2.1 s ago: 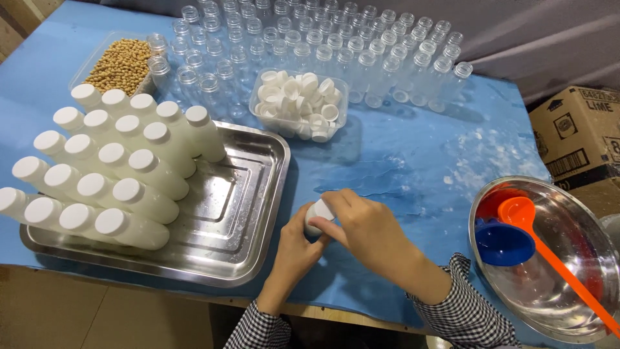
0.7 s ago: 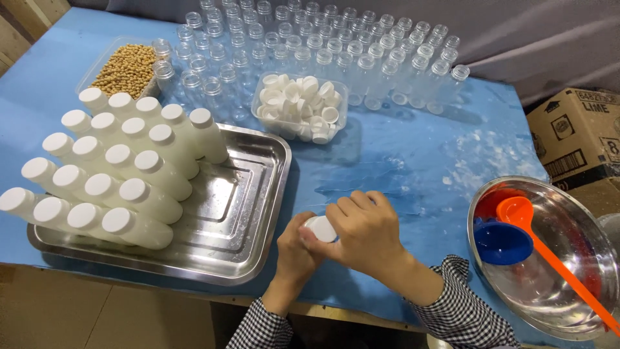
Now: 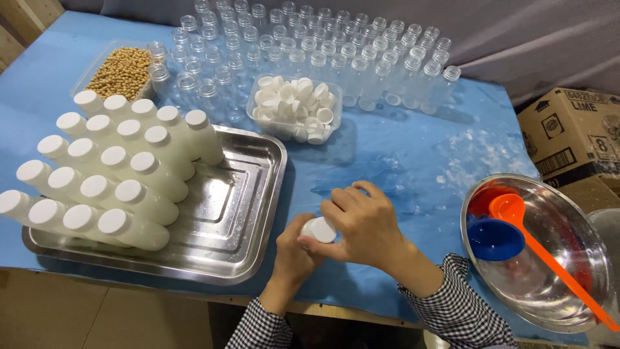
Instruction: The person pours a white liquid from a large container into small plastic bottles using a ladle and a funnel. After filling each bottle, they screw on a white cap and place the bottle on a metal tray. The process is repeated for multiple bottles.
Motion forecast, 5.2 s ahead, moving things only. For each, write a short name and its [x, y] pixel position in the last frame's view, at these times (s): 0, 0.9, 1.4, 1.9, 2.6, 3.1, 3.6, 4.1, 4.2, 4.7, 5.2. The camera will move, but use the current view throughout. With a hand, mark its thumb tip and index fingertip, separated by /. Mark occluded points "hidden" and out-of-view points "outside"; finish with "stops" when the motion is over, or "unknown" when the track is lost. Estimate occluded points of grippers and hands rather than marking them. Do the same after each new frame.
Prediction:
filled plastic bottle with white cap: [318, 233] [345, 216] [344, 226] [342, 227] [338, 231] [357, 217] [370, 207] [344, 227] [348, 219] [356, 213] [276, 203]
left hand: [329, 236]/[317, 222] [338, 245]/[313, 217] [339, 249]/[325, 220] [340, 251]/[322, 222] [338, 253]/[326, 223] [343, 257]/[321, 221] [339, 250]/[318, 222] [340, 249]/[325, 220] [345, 243]/[325, 215] [349, 244]/[330, 217] [286, 236]/[260, 209]
right hand: [297, 238]/[335, 219] [358, 187]/[348, 209] [352, 208]/[346, 212] [346, 212]/[343, 213] [330, 225]/[335, 218] [372, 187]/[360, 200] [380, 187]/[371, 196] [348, 211]/[344, 210] [367, 190]/[349, 198] [372, 183]/[355, 191] [267, 194]/[275, 181]

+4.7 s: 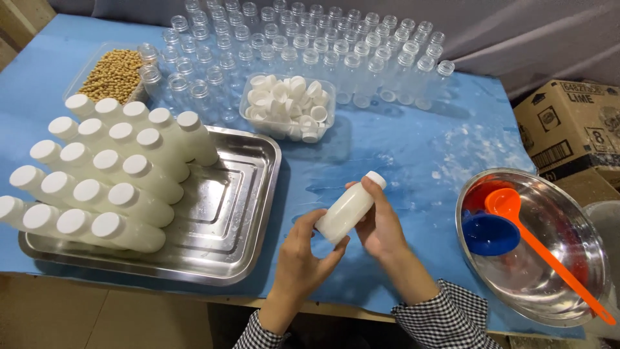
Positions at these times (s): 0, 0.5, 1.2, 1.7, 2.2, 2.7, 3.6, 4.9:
filled plastic bottle with white cap: [349, 209] [272, 200] [204, 182] [207, 179] [194, 162] [195, 162] [184, 162] [184, 162]
left hand: [343, 240]/[324, 215] [280, 233]/[253, 207] [217, 207]/[203, 195] [212, 212]/[200, 193] [217, 209]/[194, 186] [222, 210]/[202, 189] [308, 209]/[298, 179] [364, 121]/[352, 113]
right hand: [366, 179]/[350, 188] [259, 193]/[267, 180] [184, 181]/[200, 165] [199, 205]/[216, 173] [203, 186]/[215, 165] [203, 188]/[217, 172] [304, 196]/[313, 170] [364, 126]/[371, 119]

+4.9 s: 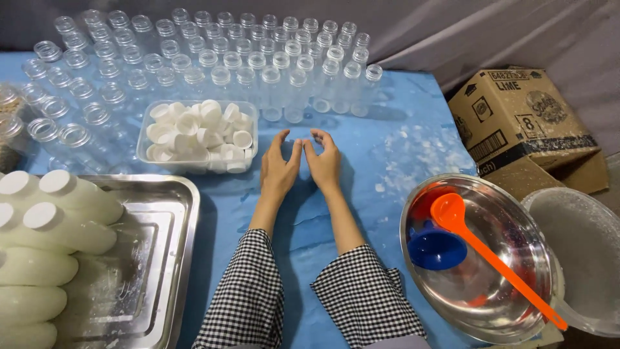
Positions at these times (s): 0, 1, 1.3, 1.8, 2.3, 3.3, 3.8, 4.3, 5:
clear uncapped plastic bottle: [295, 98] [297, 100] [296, 109] [309, 145] [328, 201] [566, 266] [568, 261] [493, 247] [491, 255]
blue plastic funnel: [436, 248] [436, 248] [436, 248] [436, 248] [436, 248] [437, 249] [456, 225] [520, 195] [533, 235]
left hand: [300, 140]/[288, 131] [289, 115]/[284, 108] [297, 126]/[282, 109] [297, 161]/[291, 140] [324, 212]/[312, 181] [421, 243]/[415, 212] [435, 206]/[421, 199] [481, 165]/[466, 199] [498, 209]/[483, 230]
right hand: [305, 141]/[311, 132] [302, 109]/[308, 101] [301, 125]/[309, 109] [307, 160]/[308, 136] [312, 211]/[331, 182] [532, 275]/[587, 244] [544, 258]/[580, 239] [473, 249]/[499, 232] [466, 243]/[484, 238]

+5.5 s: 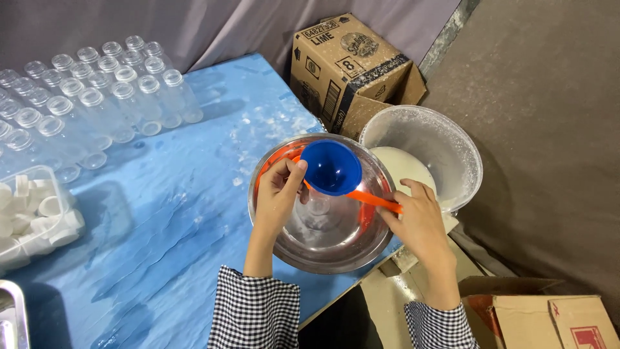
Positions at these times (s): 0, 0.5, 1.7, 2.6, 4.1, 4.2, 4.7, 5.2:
orange plastic ladle: [356, 195] [367, 192] [396, 173] [403, 176] [400, 174] [401, 177] [398, 176] [414, 178]
left hand: [304, 162]/[304, 185] [302, 163]/[304, 187] [293, 161]/[300, 187] [293, 161]/[301, 187] [294, 160]/[301, 187] [295, 160]/[301, 187] [291, 160]/[301, 188] [280, 158]/[299, 185]
right hand: [381, 212]/[388, 202] [395, 201]/[383, 189] [386, 175]/[381, 171] [391, 176]/[385, 175] [389, 175]/[387, 176] [391, 178]/[391, 186] [394, 173]/[388, 177] [416, 171]/[415, 178]

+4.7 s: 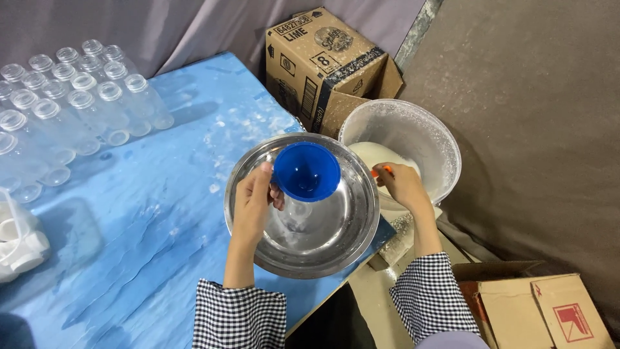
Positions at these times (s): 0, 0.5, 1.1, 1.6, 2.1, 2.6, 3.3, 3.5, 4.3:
orange plastic ladle: [380, 172] [395, 172] [394, 178] [394, 138] [384, 179] [405, 153] [413, 157] [420, 153] [383, 190]
left hand: [265, 164]/[278, 192] [253, 163]/[276, 189] [256, 163]/[276, 192] [278, 172]/[279, 194] [272, 171]/[278, 192] stops
right hand: [374, 169]/[370, 173] [397, 165]/[396, 172] [396, 168]/[396, 176] [414, 152]/[410, 146] [386, 173]/[381, 176] [459, 162]/[443, 159] [474, 182]/[455, 171] [498, 188]/[475, 178] [475, 264]/[454, 240]

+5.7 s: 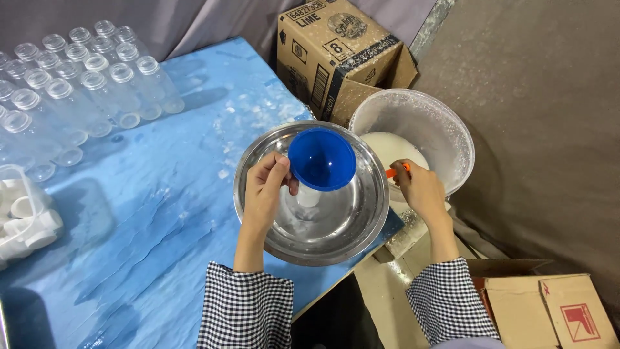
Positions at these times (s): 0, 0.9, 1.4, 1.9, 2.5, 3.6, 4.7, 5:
orange plastic ladle: [394, 172] [415, 158] [440, 137] [404, 173] [419, 170] [410, 140] [414, 163] [418, 157]
right hand: [395, 165]/[389, 169] [470, 169]/[454, 167] [539, 177]/[508, 169] [501, 211]/[474, 200] [524, 265]/[499, 241] [430, 152]/[427, 151] [469, 179]/[451, 174] [479, 179]/[459, 174]

